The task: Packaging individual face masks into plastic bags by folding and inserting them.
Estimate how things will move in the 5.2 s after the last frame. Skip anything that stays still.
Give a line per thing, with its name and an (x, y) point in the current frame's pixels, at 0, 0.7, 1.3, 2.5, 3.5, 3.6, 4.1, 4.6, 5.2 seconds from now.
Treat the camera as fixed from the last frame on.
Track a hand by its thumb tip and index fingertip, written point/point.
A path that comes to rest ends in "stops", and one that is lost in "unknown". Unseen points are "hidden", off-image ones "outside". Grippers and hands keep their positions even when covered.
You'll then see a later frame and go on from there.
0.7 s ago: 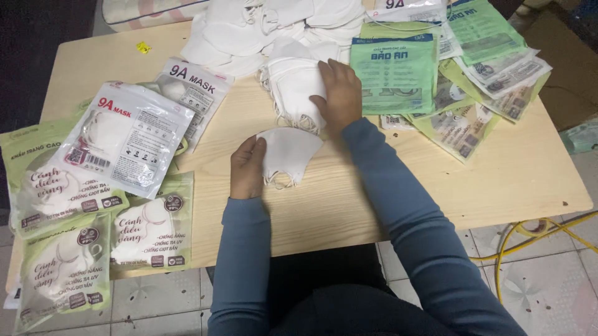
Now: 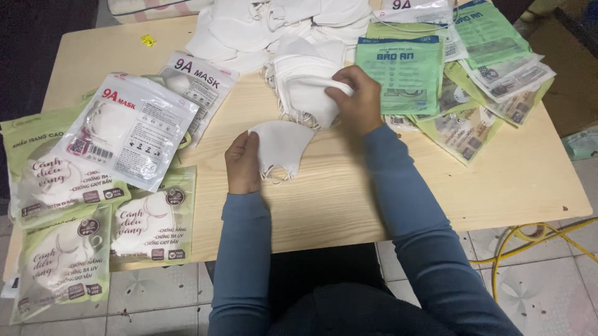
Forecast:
small stack of white face masks: (281, 147) (252, 138) (270, 149) (257, 138) (284, 158) (284, 158) (288, 154) (287, 161) (287, 159)
white folded face mask: (313, 97) (311, 141) (295, 149) (318, 130) (292, 147) (293, 146) (292, 144) (302, 129) (290, 146)
left hand: (255, 134)/(258, 127) (225, 138)/(228, 135) (253, 133)/(258, 125) (223, 131)/(228, 129) (258, 133)/(267, 126) (258, 133)/(267, 126) (266, 133)/(272, 129) (256, 139)/(267, 136) (262, 136)/(264, 129)
right hand: (325, 88)/(333, 75) (325, 123)/(328, 115) (305, 133)/(310, 120) (328, 120)/(331, 109) (302, 133)/(306, 122) (302, 131)/(307, 120) (304, 127)/(306, 122) (317, 112)/(318, 108) (301, 129)/(303, 126)

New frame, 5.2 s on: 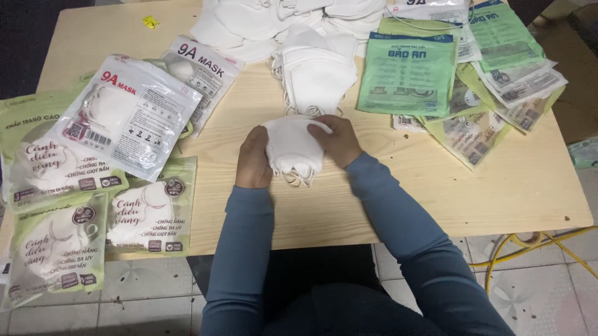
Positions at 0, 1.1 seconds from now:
right hand: (307, 126)/(309, 122) (350, 79)/(361, 68)

